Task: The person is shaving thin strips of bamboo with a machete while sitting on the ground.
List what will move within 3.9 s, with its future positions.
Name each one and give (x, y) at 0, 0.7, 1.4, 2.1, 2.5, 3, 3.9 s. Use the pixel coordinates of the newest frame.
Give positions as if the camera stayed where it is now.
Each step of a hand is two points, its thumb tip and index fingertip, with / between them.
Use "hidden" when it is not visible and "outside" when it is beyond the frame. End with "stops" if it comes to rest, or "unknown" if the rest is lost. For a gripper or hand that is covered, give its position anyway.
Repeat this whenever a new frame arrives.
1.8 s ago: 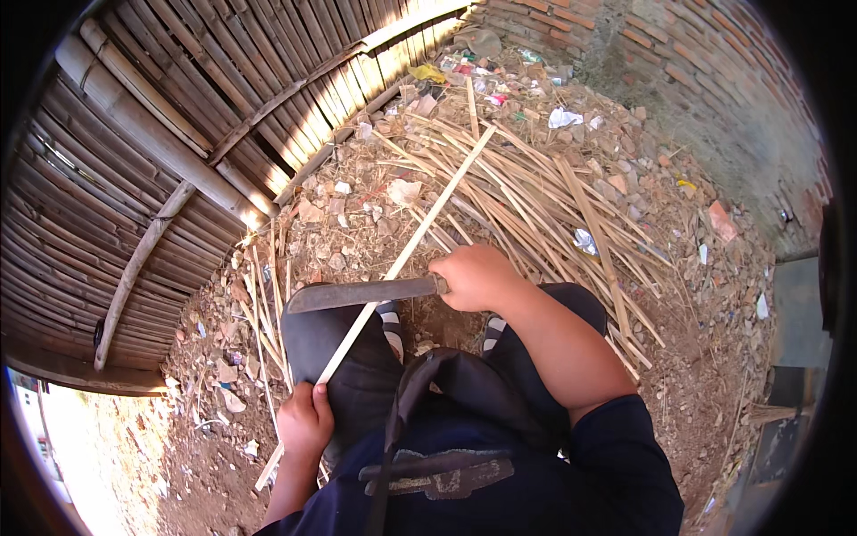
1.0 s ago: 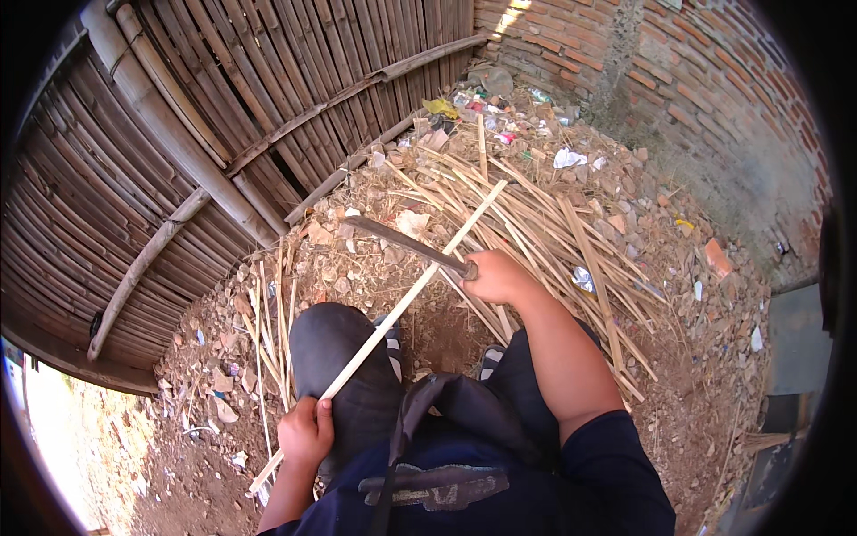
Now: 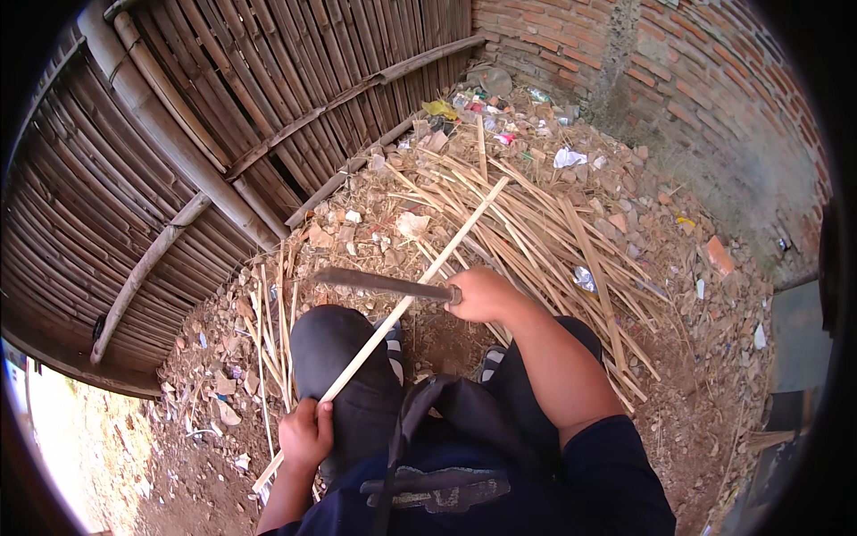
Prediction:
machete: (396, 287) (397, 276) (401, 280) (383, 321) (405, 267) (407, 254) (392, 283)
left hand: (327, 404)/(316, 419) (325, 402)/(314, 416) (316, 407)/(317, 418) (317, 415)/(304, 431) stops
right hand: (450, 313)/(451, 299) (451, 301)/(456, 289) (460, 294)/(470, 283) (450, 318)/(449, 304) (463, 295)/(462, 284) (462, 288)/(462, 276) (450, 308)/(450, 295)

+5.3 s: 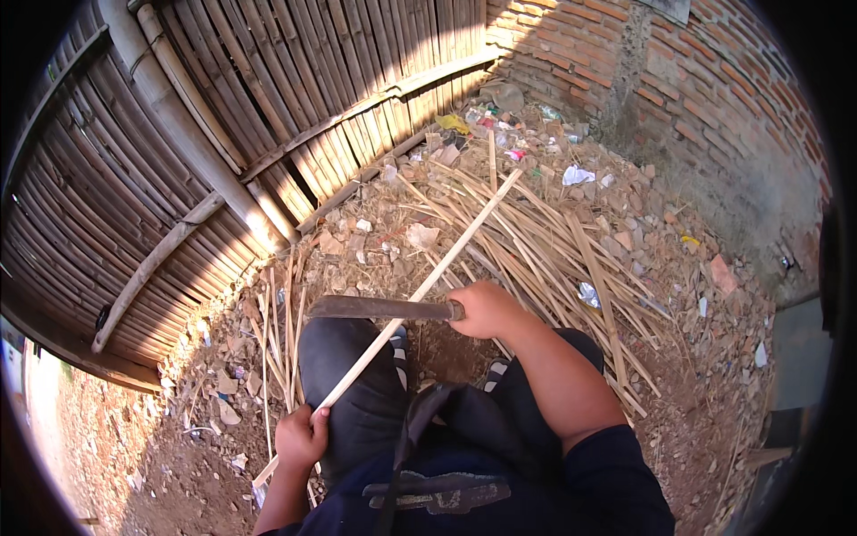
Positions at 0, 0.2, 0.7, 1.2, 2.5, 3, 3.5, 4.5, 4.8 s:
machete: (395, 310) (394, 311) (394, 309) (394, 310) (394, 312) (392, 315) (389, 324) (398, 313) (416, 273)
long pale bamboo strip: (396, 322) (397, 320) (398, 319) (400, 319) (403, 315) (402, 312) (388, 319) (389, 330) (384, 334)
right hand: (455, 323)/(454, 311) (455, 323)/(453, 311) (455, 323)/(452, 311) (454, 326)/(449, 309) (447, 325)/(453, 313) (449, 326)/(449, 312) (452, 331)/(449, 318) (459, 323)/(463, 310) (465, 311)/(469, 298)

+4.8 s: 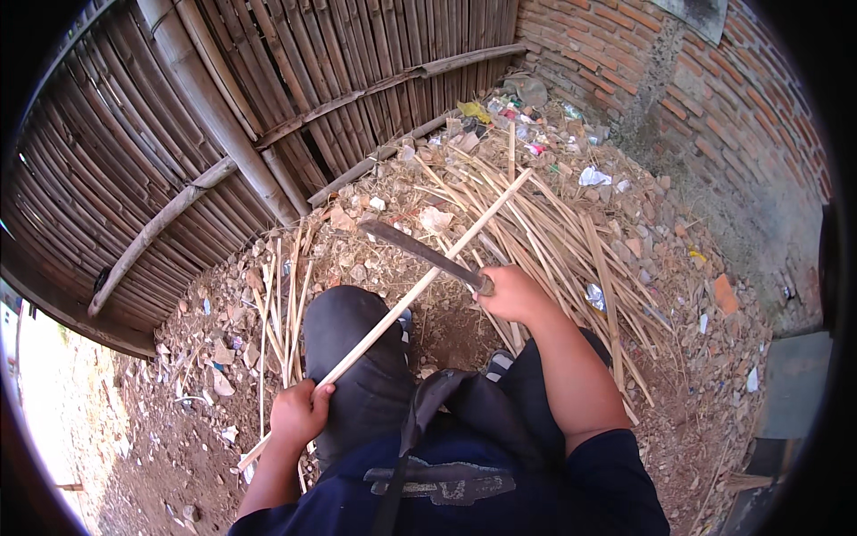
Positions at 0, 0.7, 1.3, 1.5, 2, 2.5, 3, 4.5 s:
machete: (431, 256) (413, 283) (415, 278) (411, 288) (411, 282) (437, 244) (431, 260) (419, 270)

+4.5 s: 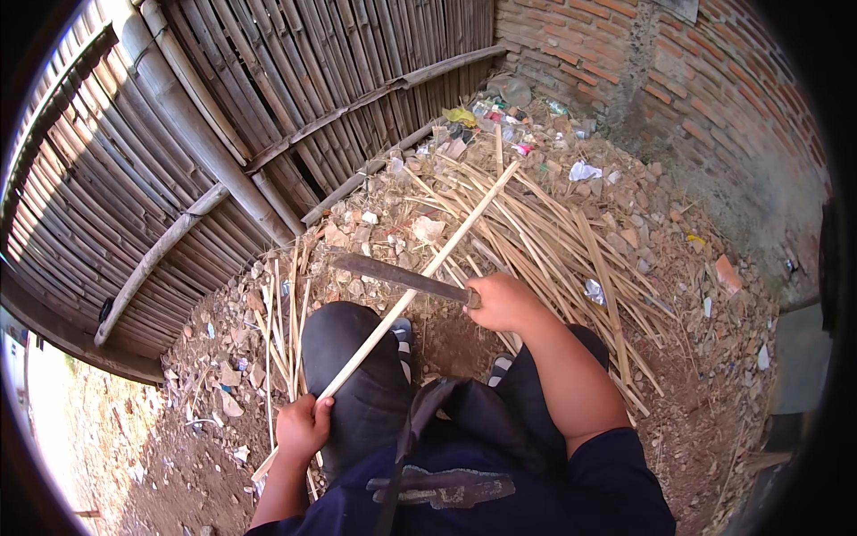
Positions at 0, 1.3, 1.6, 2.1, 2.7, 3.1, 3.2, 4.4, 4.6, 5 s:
machete: (412, 280) (426, 261) (430, 264) (429, 259) (401, 303) stops

